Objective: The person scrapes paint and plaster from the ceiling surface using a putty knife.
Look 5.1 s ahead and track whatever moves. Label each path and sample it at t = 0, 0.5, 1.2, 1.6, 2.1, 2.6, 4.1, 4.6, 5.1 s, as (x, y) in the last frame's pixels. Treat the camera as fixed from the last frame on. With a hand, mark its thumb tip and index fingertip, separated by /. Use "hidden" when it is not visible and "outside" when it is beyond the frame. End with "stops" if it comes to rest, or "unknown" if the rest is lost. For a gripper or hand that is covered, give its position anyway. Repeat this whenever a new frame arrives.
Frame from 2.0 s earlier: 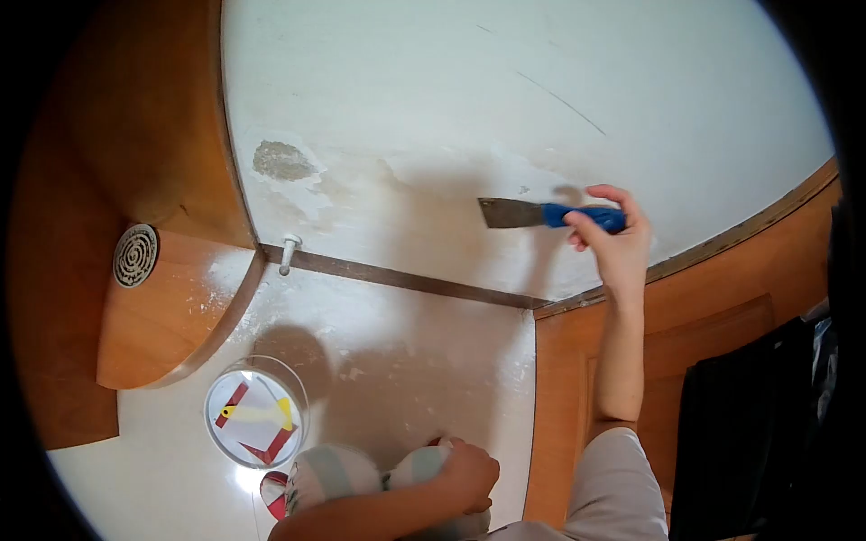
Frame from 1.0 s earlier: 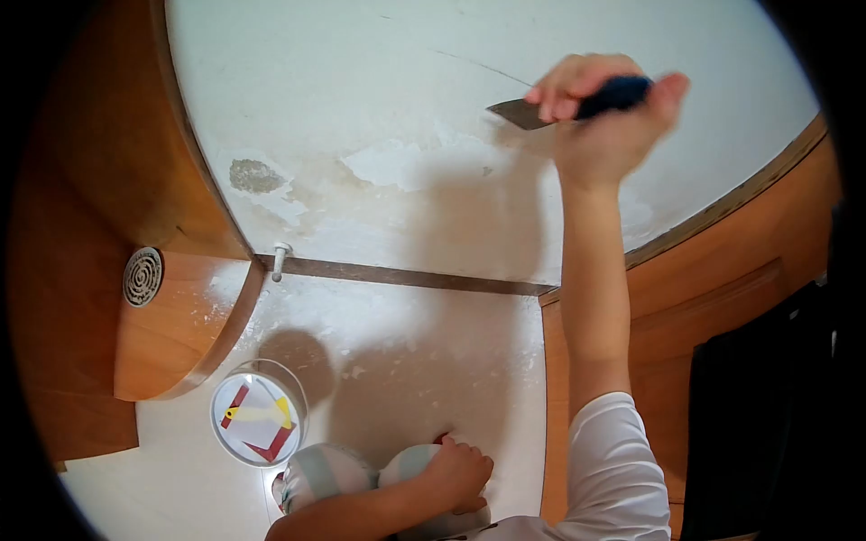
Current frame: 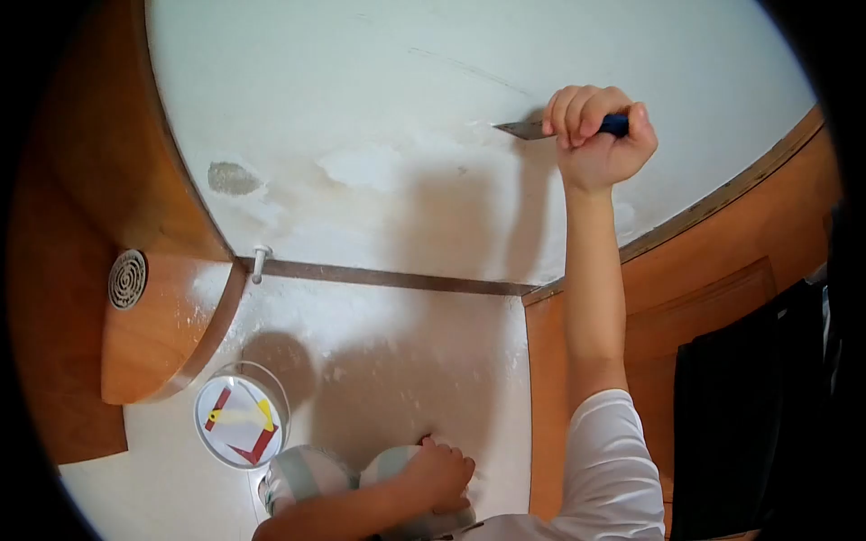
putty knife with blue handle: (555, 128) (553, 128) (573, 130) (563, 137) (580, 143) (567, 121) (517, 117) (535, 105) (489, 123)
right hand: (643, 107)/(592, 138) (623, 99)/(582, 132) (654, 110)/(608, 140) (638, 108)/(596, 143) (668, 144)/(624, 165) (654, 103)/(605, 133) (584, 83)/(543, 127) (617, 69)/(574, 113) (560, 89)/(529, 136)

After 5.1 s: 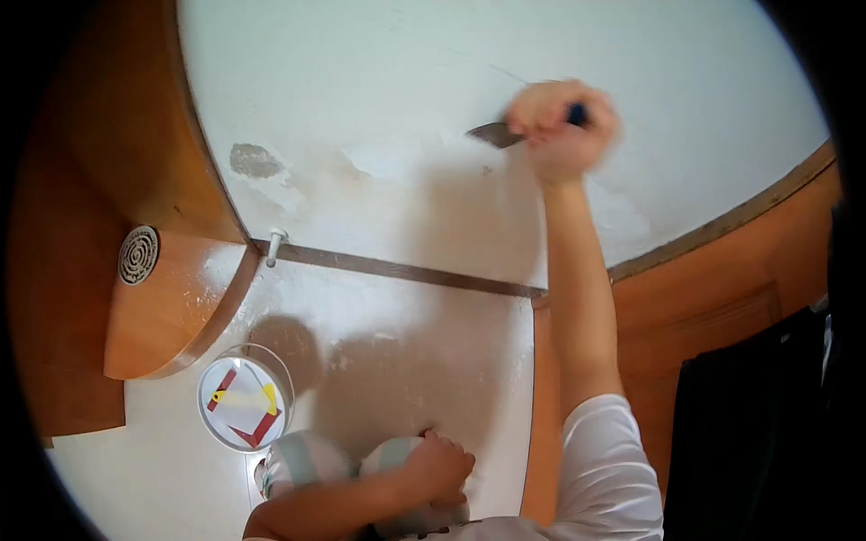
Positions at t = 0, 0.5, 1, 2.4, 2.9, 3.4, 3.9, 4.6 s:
putty knife with blue handle: (525, 127) (542, 115) (503, 135) (530, 97) (530, 90) (534, 97) (526, 112) (441, 104)
right hand: (596, 101)/(562, 143) (631, 101)/(566, 134) (572, 106)/(537, 136) (632, 71)/(571, 102) (601, 56)/(554, 94) (616, 33)/(562, 72) (637, 99)/(573, 132) (520, 83)/(475, 123)

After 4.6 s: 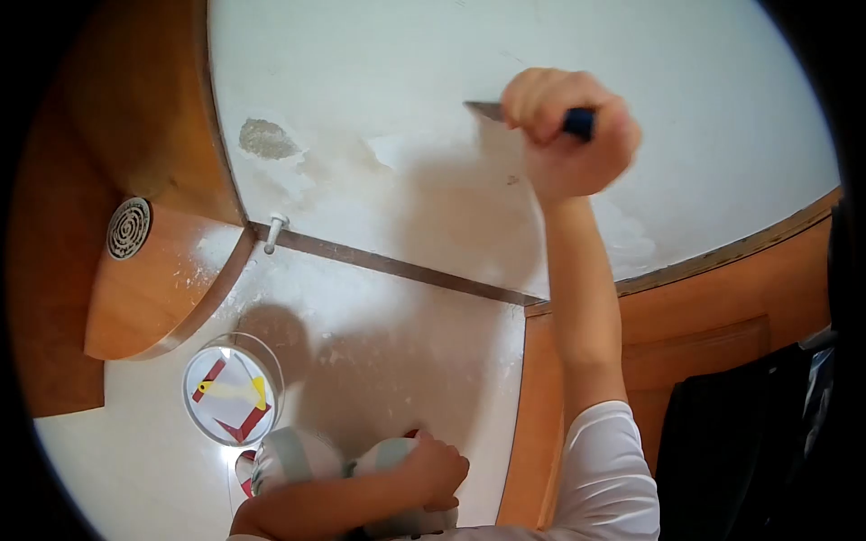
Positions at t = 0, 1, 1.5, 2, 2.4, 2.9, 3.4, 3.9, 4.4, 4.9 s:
putty knife with blue handle: (520, 115) (545, 105) (513, 117) (538, 112) (538, 99) (517, 112) (491, 133) (531, 117) (506, 121) (502, 137)
right hand: (611, 115)/(547, 141) (628, 58)/(580, 102) (561, 66)/(527, 119) (609, 70)/(556, 114) (617, 57)/(564, 104) (600, 74)/(552, 119) (546, 95)/(518, 132) (582, 89)/(541, 120) (545, 82)/(531, 113) (548, 98)/(512, 139)

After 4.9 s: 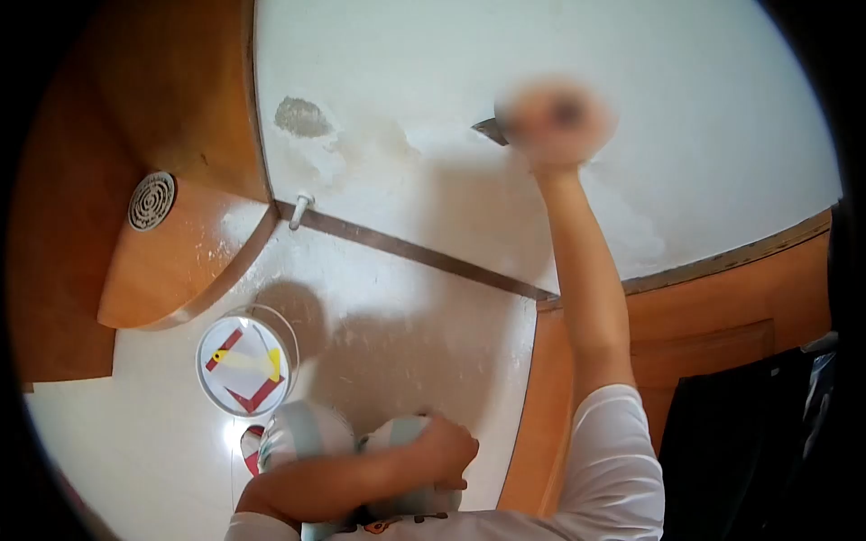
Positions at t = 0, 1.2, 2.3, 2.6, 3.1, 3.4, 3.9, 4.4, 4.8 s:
putty knife with blue handle: (524, 123) (521, 87) (470, 119) (466, 109) (439, 113) (430, 117) (406, 124) (387, 139) (391, 146)
right hand: (565, 90)/(533, 126) (608, 56)/(556, 92) (527, 71)/(492, 111) (540, 75)/(493, 113) (507, 72)/(464, 115) (492, 80)/(456, 118) (455, 79)/(428, 120) (427, 107)/(406, 146) (429, 107)/(417, 144)

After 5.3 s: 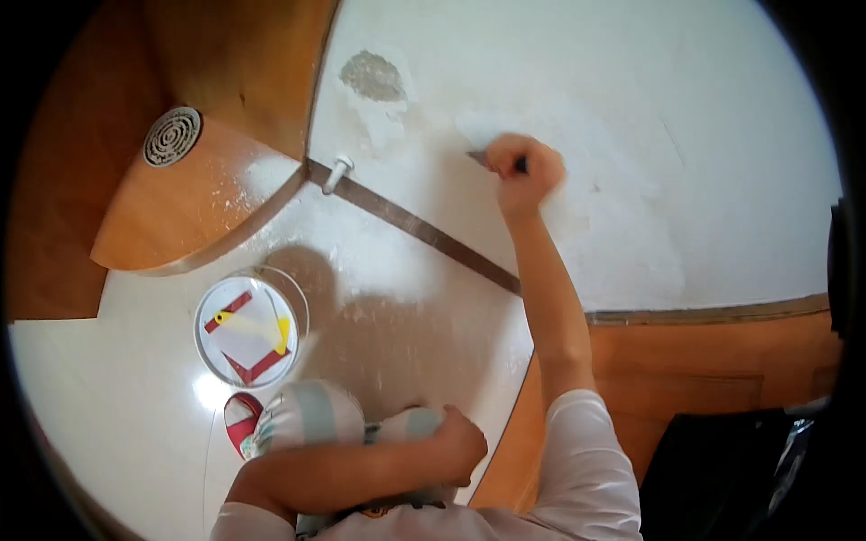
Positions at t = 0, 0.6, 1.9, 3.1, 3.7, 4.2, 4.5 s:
putty knife with blue handle: (497, 161) (518, 151) (619, 126) (575, 115) (545, 97) (531, 97) (506, 111)
right hand: (542, 141)/(512, 169) (588, 150)/(539, 168) (717, 154)/(662, 165) (624, 93)/(606, 135) (603, 80)/(585, 117) (579, 81)/(563, 121) (537, 91)/(534, 127)

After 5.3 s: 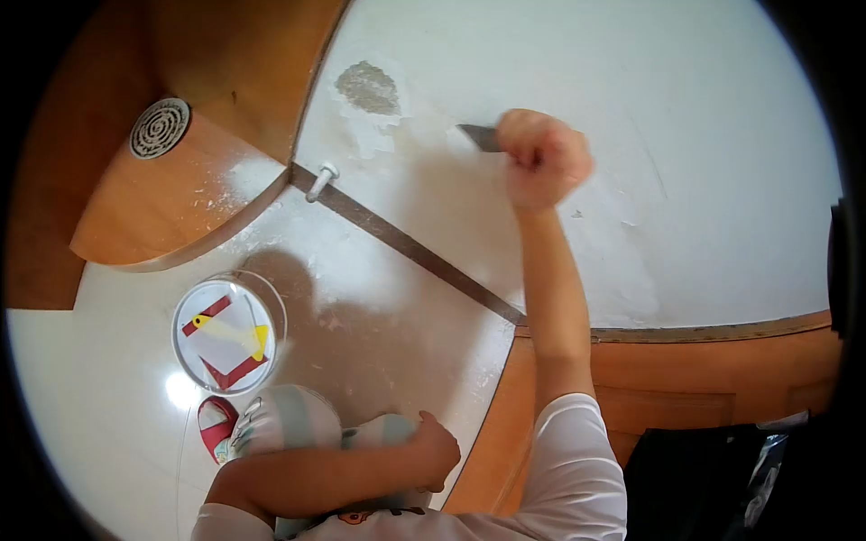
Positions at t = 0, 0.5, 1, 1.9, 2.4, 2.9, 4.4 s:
putty knife with blue handle: (505, 142) (476, 131) (435, 172) (477, 173) (599, 335) (659, 331) (692, 284)
left hand: (426, 482)/(430, 456) (425, 478)/(430, 452) (421, 493)/(424, 461) (430, 501)/(432, 470) (439, 505)/(449, 467) (447, 505)/(457, 465) (442, 495)/(446, 457)
right hand: (556, 134)/(538, 165) (506, 112)/(503, 143) (466, 156)/(459, 186) (506, 158)/(502, 182) (613, 324)/(610, 313) (692, 313)/(685, 311) (719, 303)/(705, 305)

